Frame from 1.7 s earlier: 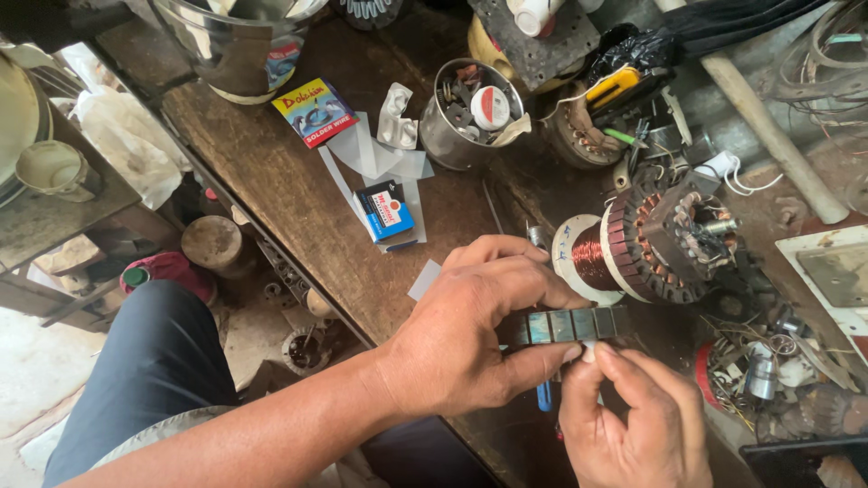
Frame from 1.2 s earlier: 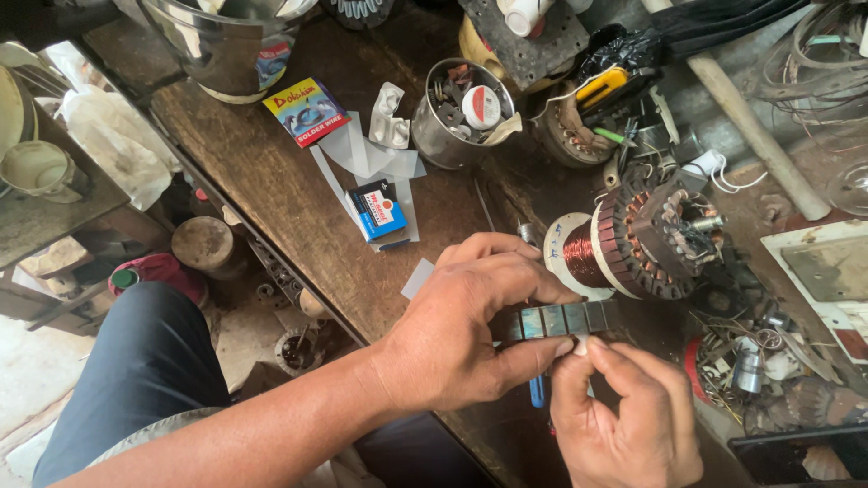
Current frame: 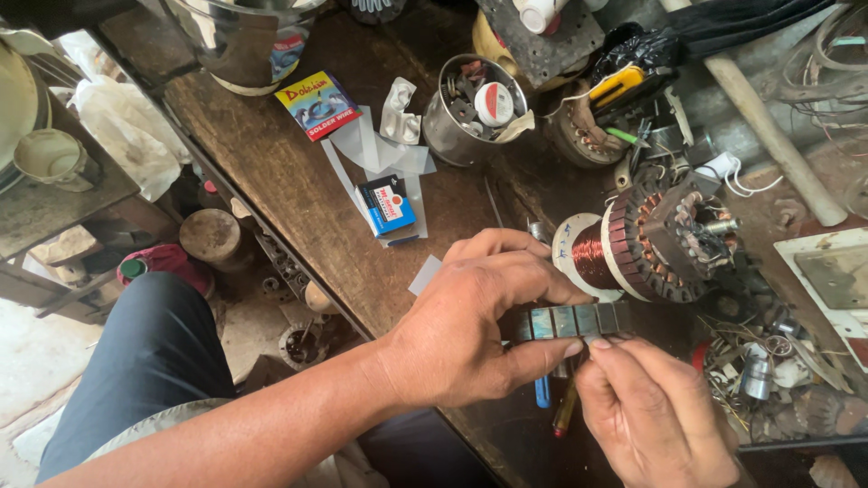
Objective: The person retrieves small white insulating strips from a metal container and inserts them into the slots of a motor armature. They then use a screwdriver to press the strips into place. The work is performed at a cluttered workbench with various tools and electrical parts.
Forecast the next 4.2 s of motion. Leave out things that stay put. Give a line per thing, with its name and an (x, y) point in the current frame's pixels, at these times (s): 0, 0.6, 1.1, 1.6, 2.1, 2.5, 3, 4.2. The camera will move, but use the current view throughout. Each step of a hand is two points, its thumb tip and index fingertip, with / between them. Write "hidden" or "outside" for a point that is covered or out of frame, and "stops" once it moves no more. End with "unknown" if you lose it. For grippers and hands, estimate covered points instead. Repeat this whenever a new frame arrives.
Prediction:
teal-edged motor armature with copper coils: (563, 323) (563, 321) (565, 315) (570, 309) (567, 312) (572, 315) (580, 313) (572, 316)
left hand: (560, 359)/(571, 302) (559, 359)/(570, 303) (575, 349)/(581, 304) (581, 340)/(580, 298) (577, 346)/(585, 301) (576, 350)/(587, 301) (582, 352)/(594, 303) (571, 353)/(591, 301)
right hand: (604, 342)/(604, 338) (602, 339)/(607, 338) (607, 331)/(620, 328) (609, 317)/(618, 324) (609, 326)/(616, 325) (610, 328)/(615, 329) (623, 325)/(626, 335) (621, 334)/(619, 325)

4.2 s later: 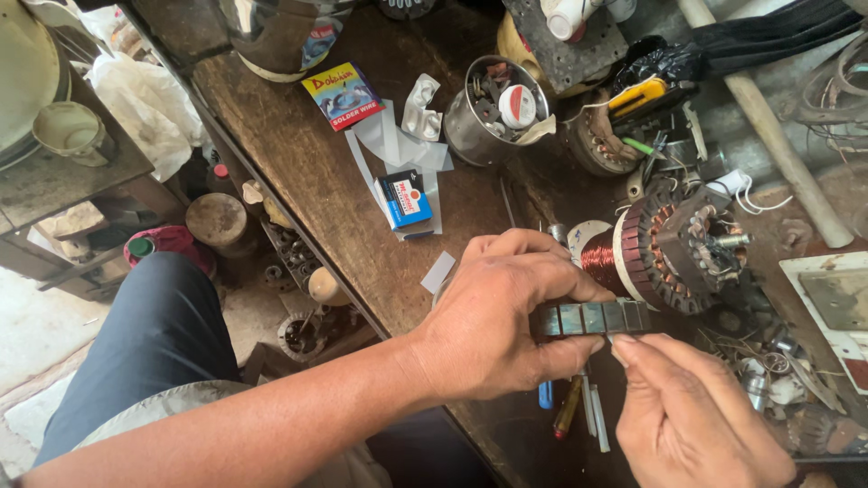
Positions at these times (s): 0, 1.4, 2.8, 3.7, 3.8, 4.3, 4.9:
teal-edged motor armature with copper coils: (583, 320) (519, 306) (549, 316) (537, 303) stops
small white insulating strip: hidden (524, 333) (576, 338) (538, 318) stops
left hand: (580, 357)/(603, 307) (506, 344)/(515, 299) (550, 348)/(562, 291) (537, 340)/(547, 267) (537, 341)/(546, 272) (538, 334)/(544, 279) (537, 333)/(544, 275)
right hand: (630, 341)/(629, 332) (532, 336)/(555, 333) (587, 339)/(597, 336) (552, 342)/(574, 290) (550, 343)/(573, 292) (550, 336)/(574, 289) (551, 332)/(577, 287)

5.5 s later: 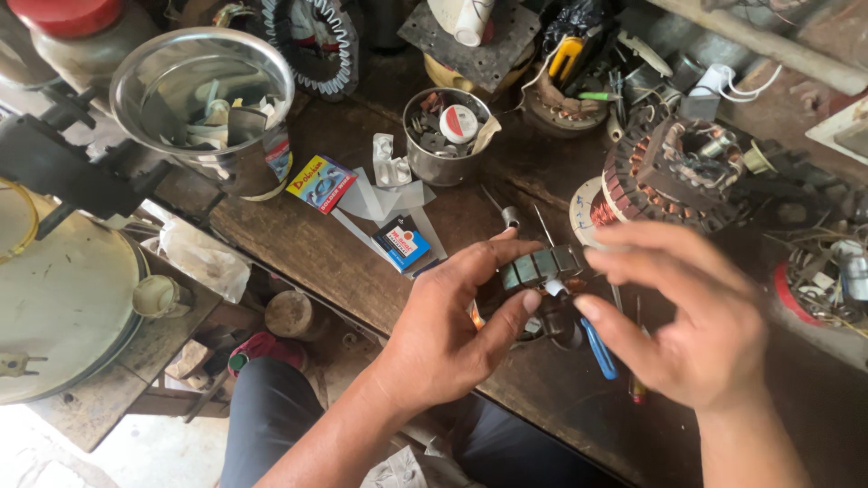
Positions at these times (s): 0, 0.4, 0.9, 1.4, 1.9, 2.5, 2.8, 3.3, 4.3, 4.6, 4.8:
teal-edged motor armature with copper coils: (533, 275) (553, 283) (571, 279) (557, 275) (552, 278) (550, 273) (541, 281) (542, 283) (566, 352) (543, 300) (534, 264)
small white insulating strip: (553, 287) (558, 289) (564, 291) (570, 293) (562, 293) hidden hidden hidden hidden hidden hidden
left hand: (537, 302)/(538, 250) (563, 310)/(560, 253) (575, 317)/(572, 258) (556, 300)/(555, 246) (550, 319)/(542, 249) (546, 304)/(540, 250) (530, 315)/(535, 248) (530, 314)/(526, 261) (537, 420)/(557, 380) (526, 339)/(539, 273) (529, 302)/(535, 234)
right hand: (582, 295)/(593, 257) (601, 289)/(597, 285) (607, 289)/(601, 284) (613, 302)/(601, 246) (582, 301)/(589, 252) (570, 293)/(580, 243) (594, 295)/(583, 248) (591, 294)/(584, 253) (623, 378)/(621, 365) (597, 306)/(596, 269) (579, 271)/(571, 230)

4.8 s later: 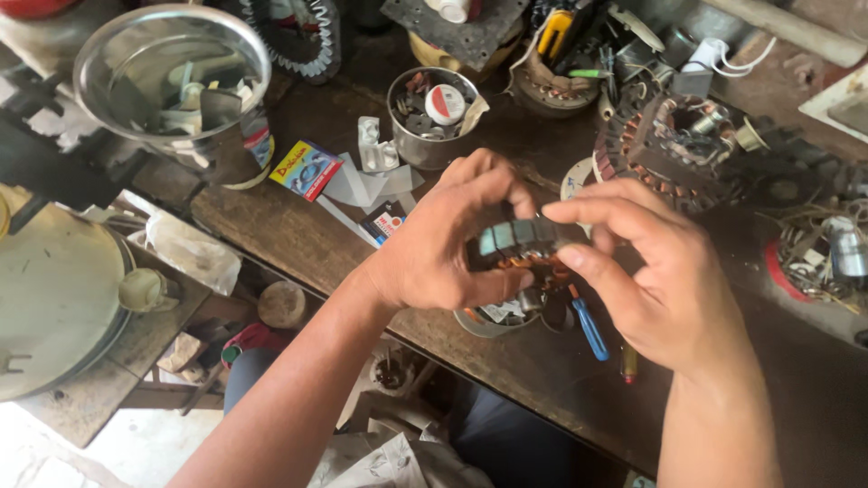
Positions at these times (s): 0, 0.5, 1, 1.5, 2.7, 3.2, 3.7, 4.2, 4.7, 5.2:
teal-edged motor armature with copper coils: (523, 247) (516, 241) (519, 241) (525, 273) (478, 330) (489, 315) (500, 320) (504, 332) (512, 332) (514, 330)
screwdriver with blue handle and orange shaft: (574, 293) (574, 293) (574, 293) (574, 293) (574, 293) (638, 258) (669, 375) (734, 331) (728, 316) (723, 308)
left hand: (519, 286)/(524, 215) (512, 255)/(507, 201) (514, 264)/(511, 208) (514, 289)/(498, 205) (475, 406)/(497, 282) (505, 404)/(503, 250) (524, 401)/(511, 259) (538, 394)/(507, 267) (540, 397)/(522, 270) (540, 395)/(524, 268)
right hand: (569, 252)/(561, 211) (549, 220)/(540, 184) (549, 229)/(541, 190) (556, 299)/(561, 257) (596, 336)/(613, 332) (651, 326)/(665, 307) (627, 373)/(638, 368) (641, 345)/(662, 319) (648, 333)/(670, 308) (646, 332)/(666, 315)

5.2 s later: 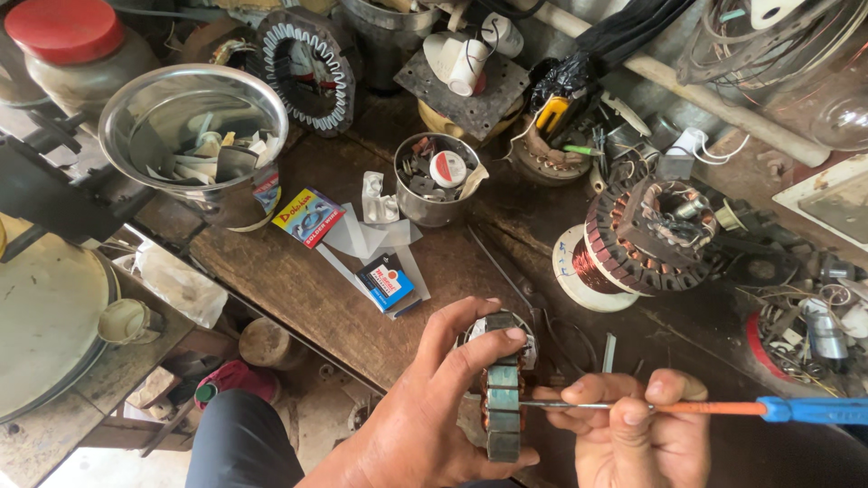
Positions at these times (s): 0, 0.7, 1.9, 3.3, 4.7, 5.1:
teal-edged motor armature with copper coils: (503, 396) (505, 394) (508, 385) (510, 389) (521, 317) (523, 348)
screwdriver with blue handle and orange shaft: (705, 408) (701, 406) (706, 399) (708, 396) outside (771, 468)
left hand: (526, 466)/(516, 335) (528, 467)/(521, 331) (533, 462)/(519, 326) (527, 458)/(526, 334) (551, 371)/(505, 274) (552, 402)/(522, 293)
right hand: (633, 406)/(652, 388) (629, 404)/(648, 390) (646, 391)/(657, 381) (633, 395)/(651, 375) (715, 453)/(732, 425) outside/(749, 487)

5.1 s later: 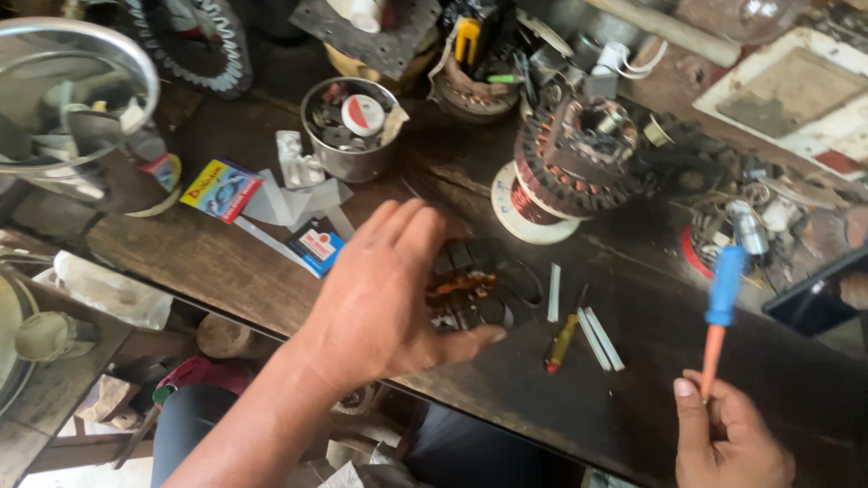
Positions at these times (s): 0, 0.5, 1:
teal-edged motor armature with copper coils: (458, 287) (442, 277) hidden
screwdriver with blue handle and orange shaft: (711, 361) (681, 382) (655, 381)
left hand: (493, 335)/(451, 233) (464, 268)/(429, 229) unknown
right hand: (683, 388)/(692, 381) (686, 419)/(704, 416) outside

